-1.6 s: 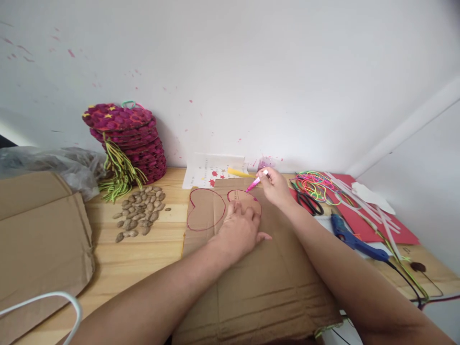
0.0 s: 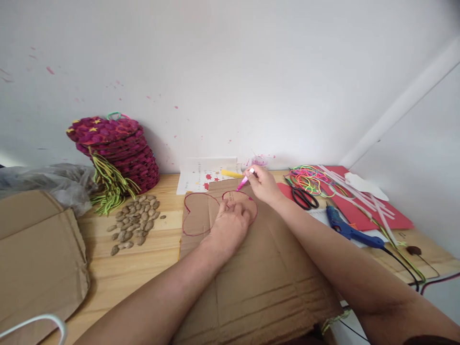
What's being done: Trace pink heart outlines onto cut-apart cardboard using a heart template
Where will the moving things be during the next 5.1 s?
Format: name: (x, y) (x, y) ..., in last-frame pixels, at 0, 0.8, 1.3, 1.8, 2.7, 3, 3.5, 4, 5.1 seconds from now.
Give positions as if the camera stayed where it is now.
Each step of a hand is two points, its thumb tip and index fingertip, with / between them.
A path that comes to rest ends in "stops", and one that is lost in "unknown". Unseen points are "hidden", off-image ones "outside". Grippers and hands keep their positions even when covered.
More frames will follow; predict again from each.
pink marker: (245, 179) (254, 183) (258, 186) (263, 189) (264, 191) (266, 195) (268, 197) (267, 198) (266, 212)
right hand: (247, 172)/(245, 178) (258, 174)/(255, 180) (262, 177)/(260, 182) (266, 180)/(264, 186) (267, 184)/(265, 188) (270, 188)/(268, 193) (271, 191)/(269, 197) (270, 192)/(268, 197) (267, 210)/(265, 214)

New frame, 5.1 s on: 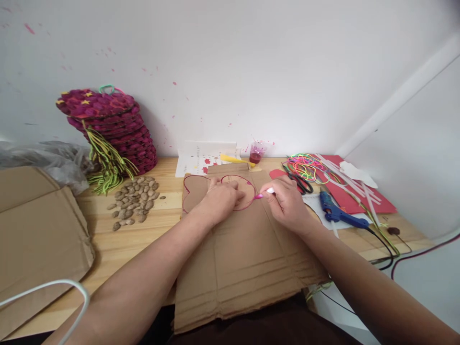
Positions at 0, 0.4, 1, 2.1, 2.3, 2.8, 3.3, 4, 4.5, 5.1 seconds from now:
pink marker: (264, 194) (262, 198) (252, 203) (240, 206) (238, 205) (235, 206) (237, 212) (256, 209) (264, 202) (269, 191)
left hand: (237, 199)/(240, 203) (234, 198)/(241, 202) (228, 197)/(241, 199) (234, 198)/(244, 193) (234, 198)/(244, 196) (234, 200)/(241, 198) (235, 196)/(246, 189) (226, 195)/(243, 188) (226, 196)/(243, 191) (226, 196)/(241, 194)
right hand: (266, 191)/(263, 195) (262, 195)/(260, 200) (255, 199)/(252, 203) (242, 203)/(239, 209) (240, 203)/(237, 208) (233, 206)/(232, 211) (238, 213)/(236, 217) (259, 210)/(255, 212) (268, 200)/(264, 202) (274, 187)/(271, 188)

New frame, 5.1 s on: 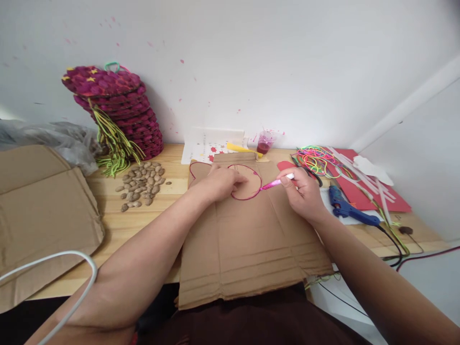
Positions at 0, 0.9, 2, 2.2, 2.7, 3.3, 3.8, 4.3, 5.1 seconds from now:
pink marker: (277, 182) (283, 183) (266, 165) (268, 165) (277, 179) (266, 181) (277, 185) (271, 191) (248, 212)
cardboard heart template: (244, 182) (244, 182) (244, 183) (244, 183) (244, 186) (240, 188) (233, 214) (213, 245) (211, 242)
left hand: (231, 185)/(247, 184) (231, 170)/(237, 173) (232, 184)/(232, 184) (235, 184)/(230, 184) (243, 200)/(242, 189) (243, 205)/(242, 188) (225, 241)/(232, 227) (206, 287)/(211, 270) (217, 298)/(202, 242)
right hand: (283, 177)/(279, 179) (299, 174)/(297, 180) (279, 156)/(279, 160) (281, 158)/(282, 160) (290, 171)/(290, 174) (280, 173)/(280, 178) (288, 179)/(289, 183) (281, 185)/(282, 187) (257, 197)/(256, 199)

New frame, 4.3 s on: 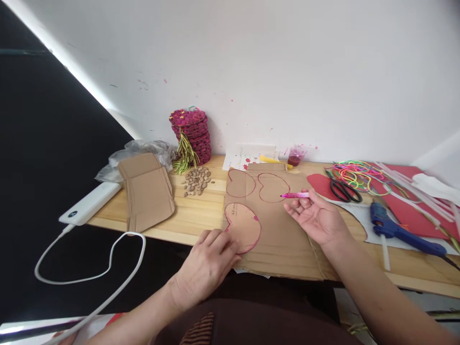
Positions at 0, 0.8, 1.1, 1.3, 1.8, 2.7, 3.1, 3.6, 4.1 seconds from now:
pink marker: (295, 196) (273, 209) (270, 209) (267, 209) (266, 205) (267, 206) (267, 206) (267, 206) (267, 211)
cardboard heart template: (242, 227) (241, 225) (240, 224) (240, 224) (239, 219) (241, 218) (241, 218) (240, 218) (242, 213)
large cardboard sheet with heart outlines: (275, 217) (275, 217) (275, 217) (275, 217) (275, 217) (275, 217) (275, 217) (275, 217) (270, 207)
left hand: (235, 255)/(239, 246) (242, 267)/(235, 224) (237, 256)/(230, 216) (235, 251)/(231, 214) (235, 243)/(236, 215) (224, 222)/(240, 220) (225, 217)/(238, 217) (227, 220)/(238, 216) (219, 210)/(224, 205)
right hand: (306, 191)/(306, 193) (281, 197)/(280, 199) (279, 197)/(278, 200) (276, 198)/(278, 200) (275, 192)/(275, 195) (277, 194)/(277, 196) (276, 196)/(277, 197) (279, 195)/(277, 197) (277, 198)/(273, 201)

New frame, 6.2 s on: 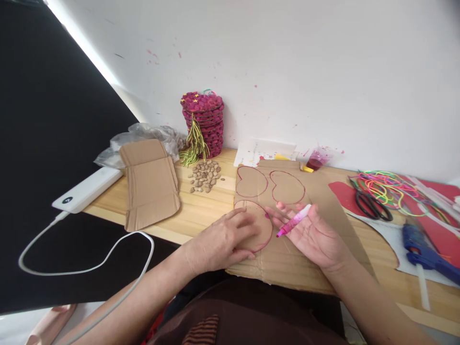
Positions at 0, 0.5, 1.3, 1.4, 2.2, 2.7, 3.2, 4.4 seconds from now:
pink marker: (294, 221) (295, 221) (288, 218) (288, 220) (290, 218) (301, 208) (310, 207) (289, 205)
left hand: (254, 257)/(262, 233) (253, 254)/(263, 233) (245, 228)/(250, 222) (238, 212)/(238, 215) (240, 230)/(250, 222) (242, 233)/(253, 225) (247, 235)/(255, 224) (255, 239)/(261, 226)
right hand: (312, 204)/(298, 208) (313, 204)/(300, 208) (304, 201)/(294, 208) (303, 202)/(293, 208) (303, 202)/(295, 208) (317, 197)/(307, 203) (328, 195)/(319, 202) (304, 208)/(299, 205)

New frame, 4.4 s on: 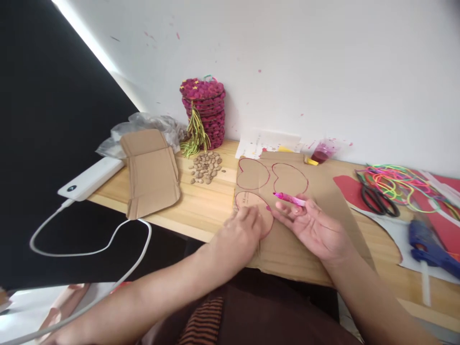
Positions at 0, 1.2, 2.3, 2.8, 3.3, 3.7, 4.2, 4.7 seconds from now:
left hand: (254, 232)/(261, 219) (233, 221)/(259, 218) (254, 240)/(266, 217) (258, 239)/(267, 216) (264, 241)/(268, 216) (265, 232)/(267, 216) (263, 234)/(269, 213) (263, 235)/(268, 212)

